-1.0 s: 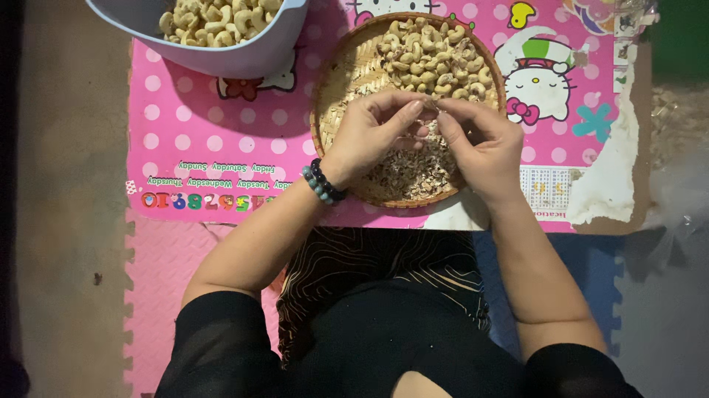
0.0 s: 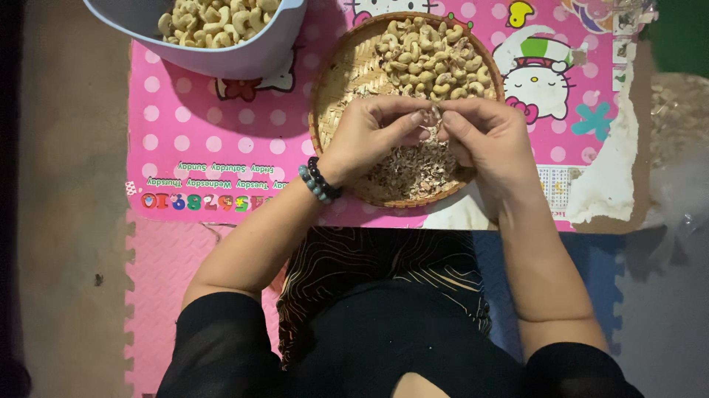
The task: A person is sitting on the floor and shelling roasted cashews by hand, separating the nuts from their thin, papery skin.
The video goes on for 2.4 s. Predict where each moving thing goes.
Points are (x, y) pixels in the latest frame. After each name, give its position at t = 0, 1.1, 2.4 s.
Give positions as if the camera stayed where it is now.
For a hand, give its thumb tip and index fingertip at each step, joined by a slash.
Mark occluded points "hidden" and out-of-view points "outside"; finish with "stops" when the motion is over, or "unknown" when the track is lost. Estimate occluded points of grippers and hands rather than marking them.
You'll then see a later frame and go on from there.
left hand: (422, 118)/(432, 105) (402, 72)/(386, 76) (417, 104)/(432, 82)
right hand: (446, 119)/(439, 107) (432, 145)/(427, 110) (449, 116)/(447, 95)

